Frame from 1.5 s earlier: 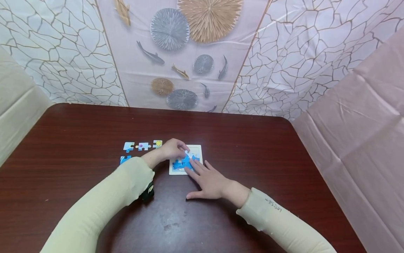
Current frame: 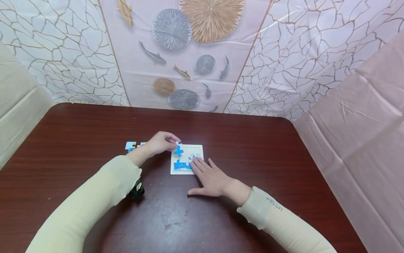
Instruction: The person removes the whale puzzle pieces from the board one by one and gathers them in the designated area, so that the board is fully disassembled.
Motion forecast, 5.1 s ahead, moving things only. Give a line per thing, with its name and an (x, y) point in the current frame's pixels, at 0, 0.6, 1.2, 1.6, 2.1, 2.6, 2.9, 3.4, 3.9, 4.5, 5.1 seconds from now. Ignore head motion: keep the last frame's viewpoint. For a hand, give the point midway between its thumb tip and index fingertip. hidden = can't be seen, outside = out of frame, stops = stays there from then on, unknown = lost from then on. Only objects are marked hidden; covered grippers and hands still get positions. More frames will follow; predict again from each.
blue cross-shaped puzzle piece: (179, 150) (171, 149) (160, 150) (151, 154) (145, 160) stops
left hand: (184, 144) (176, 143) (165, 143) (157, 145) (150, 150) (149, 149) (151, 143) (173, 144) (190, 152) (194, 154) (196, 154)

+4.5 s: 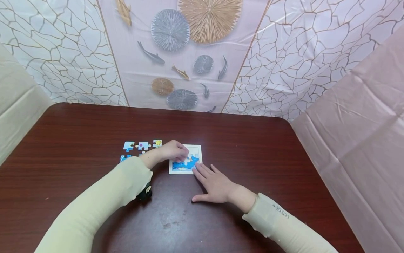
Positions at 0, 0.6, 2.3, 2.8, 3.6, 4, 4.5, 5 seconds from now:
whale tail puzzle piece: (194, 158) (194, 158) (180, 146) (167, 147) (158, 154) stops
left hand: (193, 153) (194, 154) (180, 145) (167, 145) (158, 153) (158, 153) (176, 150) (184, 157)

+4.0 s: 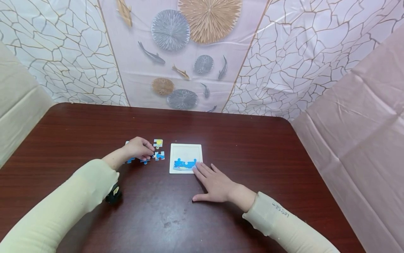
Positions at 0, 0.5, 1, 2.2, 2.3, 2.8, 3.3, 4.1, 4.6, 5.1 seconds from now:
whale mouth corner puzzle piece: (177, 165) (177, 165) (177, 165) (177, 165) (176, 165) (171, 160) (161, 155) (147, 156) (137, 160) (128, 168)
left hand: (159, 152) (176, 150) (184, 156) (183, 162) (183, 161) (177, 154) (165, 150) (152, 150) (142, 154) (134, 162)

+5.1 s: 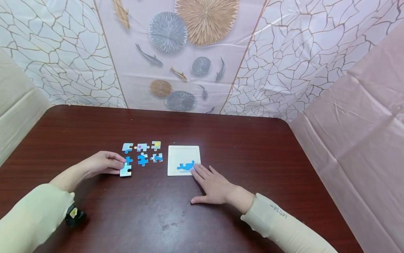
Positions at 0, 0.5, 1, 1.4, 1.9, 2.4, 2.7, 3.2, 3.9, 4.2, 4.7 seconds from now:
left hand: (132, 164) (130, 167) (129, 164) (142, 156) (169, 157) (181, 161) (183, 161) (184, 161) (188, 160) (189, 161) (185, 158)

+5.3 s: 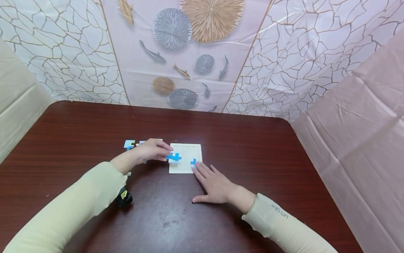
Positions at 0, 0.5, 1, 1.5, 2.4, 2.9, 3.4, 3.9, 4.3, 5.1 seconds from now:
whale belly puzzle piece: (174, 157) (164, 159) (153, 164) (147, 166) (145, 170) stops
left hand: (177, 152) (167, 153) (157, 156) (151, 159) (148, 159) (157, 156) (176, 155) (190, 156) (193, 156) (195, 157)

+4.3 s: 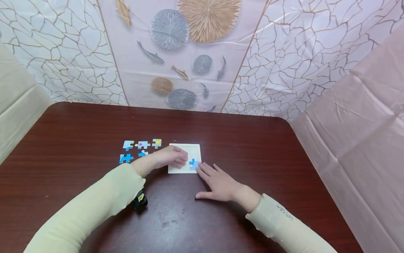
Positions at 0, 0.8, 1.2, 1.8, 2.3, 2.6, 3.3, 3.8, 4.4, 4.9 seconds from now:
pale blue corner puzzle piece: (194, 165) (194, 165) (194, 165) (194, 164) (194, 163) (186, 159) (172, 155) (164, 159) (160, 163) (159, 167)
left hand: (192, 156) (194, 157) (195, 156) (198, 158) (196, 157) (188, 152) (174, 150) (166, 153) (163, 158) (163, 160)

